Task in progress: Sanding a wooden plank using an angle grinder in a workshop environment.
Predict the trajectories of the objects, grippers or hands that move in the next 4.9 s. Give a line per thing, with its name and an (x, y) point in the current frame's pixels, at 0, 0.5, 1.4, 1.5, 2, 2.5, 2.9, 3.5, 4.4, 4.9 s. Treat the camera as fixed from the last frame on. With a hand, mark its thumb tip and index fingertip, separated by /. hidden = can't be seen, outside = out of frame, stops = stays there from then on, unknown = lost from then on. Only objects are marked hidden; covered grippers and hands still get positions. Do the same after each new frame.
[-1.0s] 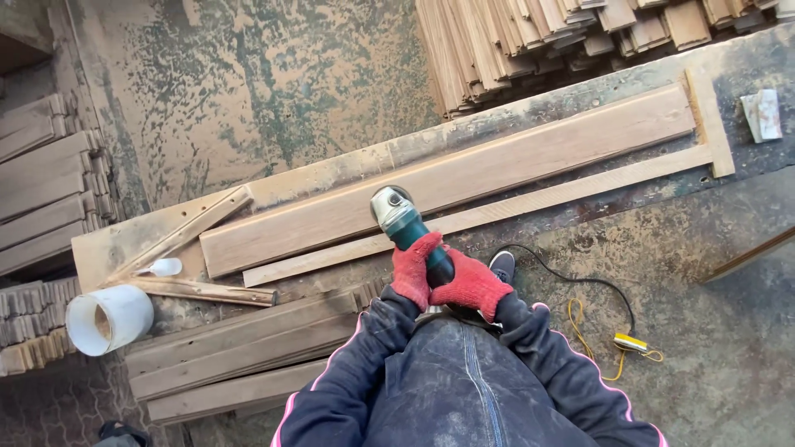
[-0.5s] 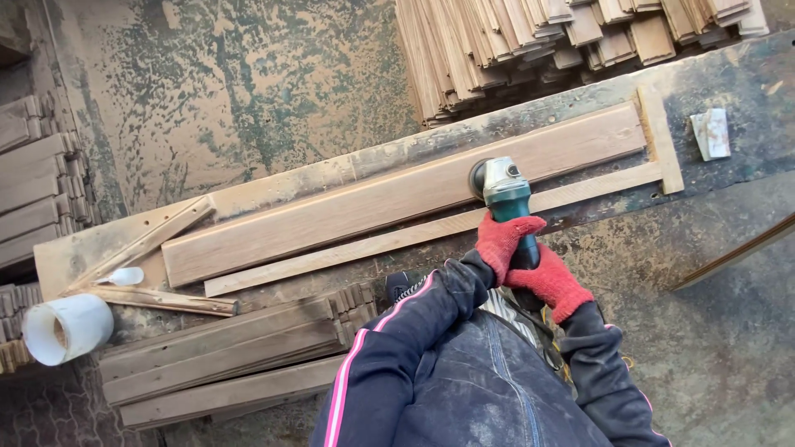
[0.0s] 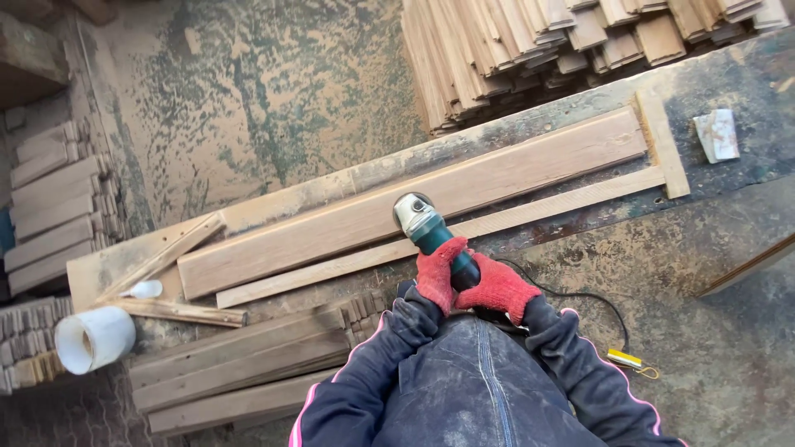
green angle grinder: (432, 235) (644, 254) (699, 393) (694, 390) (687, 306) (637, 281) (647, 274) (571, 322) (557, 356) (404, 258)
long light wooden plank: (420, 201) (420, 201) (422, 220) (422, 220) (280, 102) (195, 169) (409, 202) (409, 229) (432, 224) (492, 199)
left hand: (480, 231)/(451, 233) (655, 293)/(633, 251) (482, 211)/(472, 199) (483, 209)/(476, 198) (400, 59)/(381, 29) (42, 223)/(61, 188) (313, 236)/(326, 245) (349, 260)/(345, 269) (408, 254)/(392, 209) (428, 278)/(420, 259)
right hand: (450, 306)/(464, 270) (587, 300)/(608, 276) (649, 430)/(658, 391) (647, 427)/(655, 388) (649, 364)/(645, 319) (621, 345)/(609, 296) (625, 337)/(614, 292) (543, 375)/(541, 336) (519, 399)/(525, 364) (398, 320)/(411, 290)

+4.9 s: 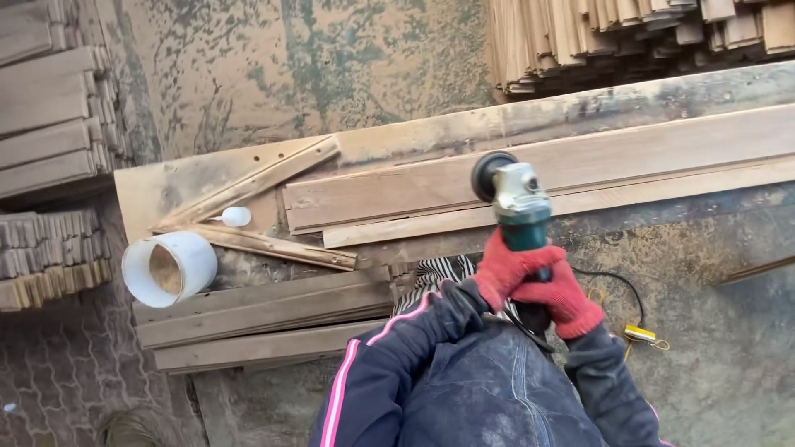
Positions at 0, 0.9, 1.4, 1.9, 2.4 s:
green angle grinder: (523, 228) (413, 214) (387, 218) (417, 229) (429, 233)
left hand: (571, 258)/(544, 232) (444, 224)/(430, 216) (418, 223)/(406, 218) (444, 250)/(442, 242) (454, 251)/(443, 237)
right hand: (507, 296)/(516, 262) (408, 274)/(423, 248) (386, 278)/(399, 250) (425, 293)/(424, 262) (445, 295)/(444, 257)

